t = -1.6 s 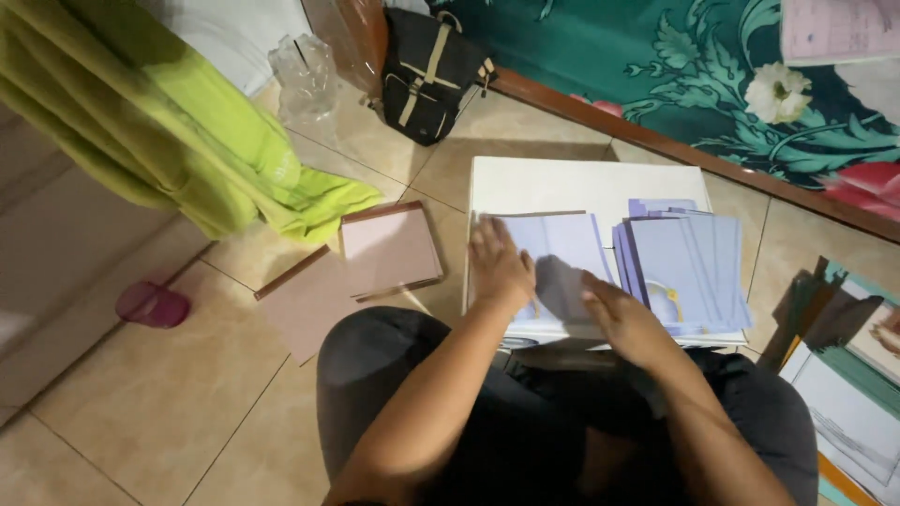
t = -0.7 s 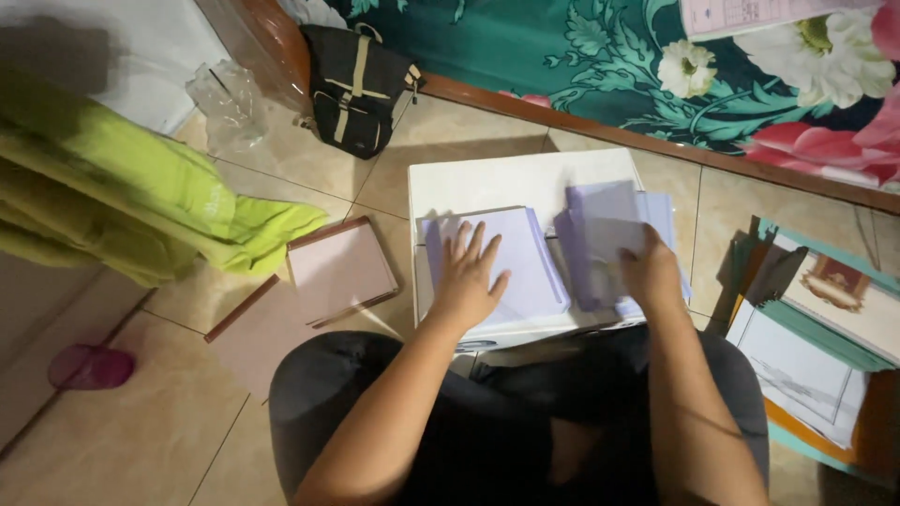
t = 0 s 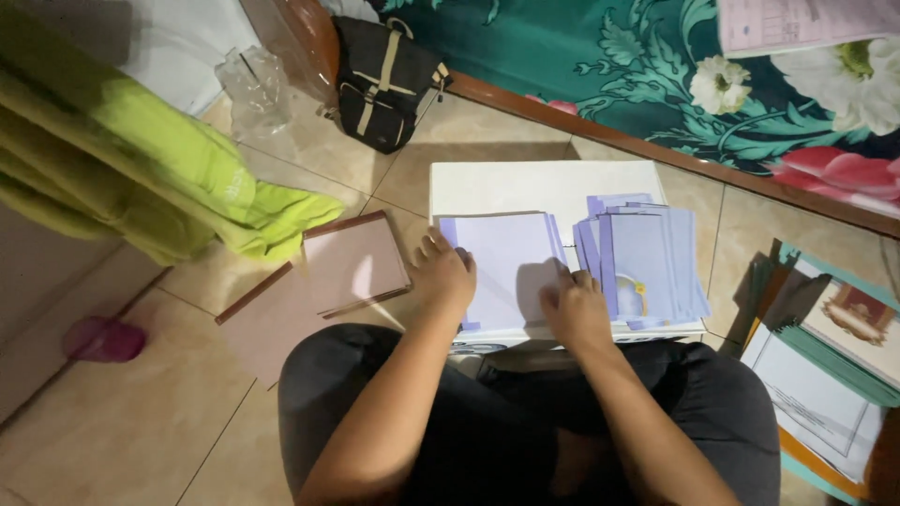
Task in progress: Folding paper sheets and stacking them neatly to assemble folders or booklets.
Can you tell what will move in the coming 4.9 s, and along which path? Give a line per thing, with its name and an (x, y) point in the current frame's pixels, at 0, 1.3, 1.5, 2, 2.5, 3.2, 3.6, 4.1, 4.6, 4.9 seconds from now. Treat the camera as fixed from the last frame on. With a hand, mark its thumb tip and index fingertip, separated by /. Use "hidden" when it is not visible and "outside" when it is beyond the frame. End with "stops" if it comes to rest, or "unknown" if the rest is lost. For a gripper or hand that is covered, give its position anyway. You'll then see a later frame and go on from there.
lavender printed paper sheet: (501, 270) (508, 272) (502, 276) (510, 274) (475, 278) (480, 284) (478, 279) (554, 261) (627, 271) (627, 271)
lavender printed paper sheet: hidden hidden hidden hidden hidden hidden hidden (484, 267) (511, 274) (520, 270)
left hand: (468, 257)/(430, 230) (512, 278)/(512, 271) (520, 254)/(511, 268) (498, 269)/(473, 221) (492, 277)/(492, 242) (491, 261)/(471, 231) (464, 256)/(439, 248) (533, 266)/(516, 233) (541, 302)/(513, 259) (519, 296)/(512, 257)
right hand: (542, 296)/(559, 271) (545, 295)/(538, 252) (530, 311)/(518, 267) (532, 294)/(575, 237) (498, 292)/(497, 257) (514, 313)/(526, 301) (517, 299)/(518, 279) (588, 286)/(586, 280) (568, 291)/(582, 279) (557, 289)/(562, 272)

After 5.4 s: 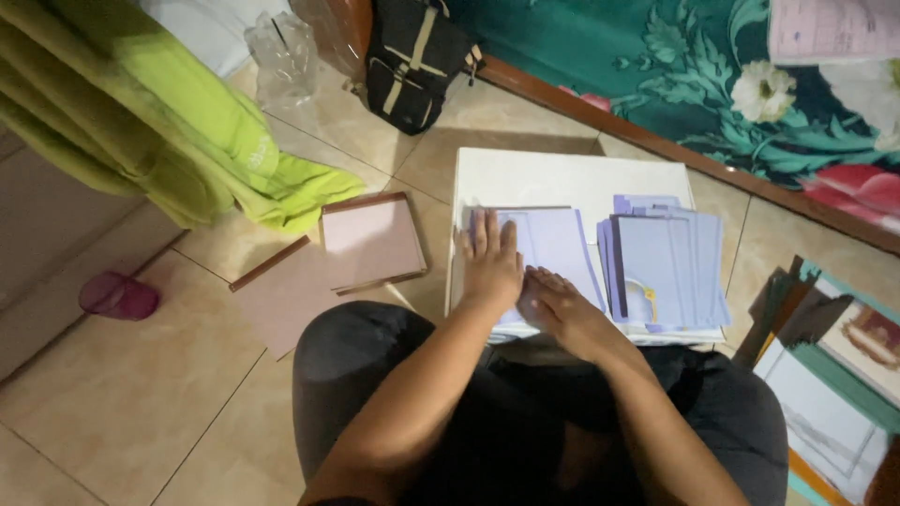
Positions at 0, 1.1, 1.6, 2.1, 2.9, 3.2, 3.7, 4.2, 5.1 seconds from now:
lavender printed paper sheet: (506, 267) (519, 272) (624, 248) (675, 274) (675, 274) (675, 274) (675, 274) (675, 274) hidden
lavender printed paper sheet: hidden hidden (546, 261) (540, 261) (506, 267) (505, 269) (503, 269) (511, 253) (652, 268)
left hand: (518, 256)/(510, 223) (508, 249)/(485, 238) (558, 258)/(555, 233) (568, 303)/(552, 253) (515, 259)/(508, 227) (514, 260)/(507, 229) (512, 257)/(503, 226) (499, 238)/(491, 222) (557, 287)/(541, 245)
right hand: (529, 303)/(523, 281) (533, 312)/(535, 308) (652, 265)/(671, 233) (592, 263)/(605, 254) (523, 302)/(529, 281) (520, 251)/(521, 218) (550, 323)/(554, 312) (517, 295)/(528, 269) (575, 280)/(594, 269)

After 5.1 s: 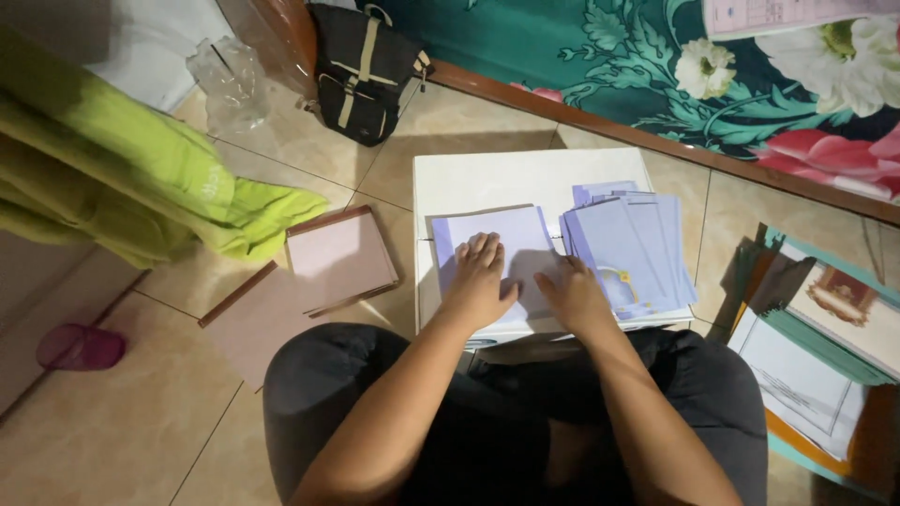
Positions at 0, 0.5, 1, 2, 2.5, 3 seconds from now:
lavender printed paper sheet: (496, 264) (489, 265) (490, 266) (484, 265) (505, 262) (463, 275)
left hand: (518, 289)/(499, 248) (508, 243)/(501, 250) (504, 244)/(502, 250) (513, 248)/(501, 251) (498, 263)/(486, 231) (478, 261)/(471, 233)
right hand: (538, 279)/(557, 264) (509, 308)/(499, 262) (493, 301)/(507, 258) (507, 285)/(525, 249) (534, 273)/(563, 230) (486, 274)/(484, 243)

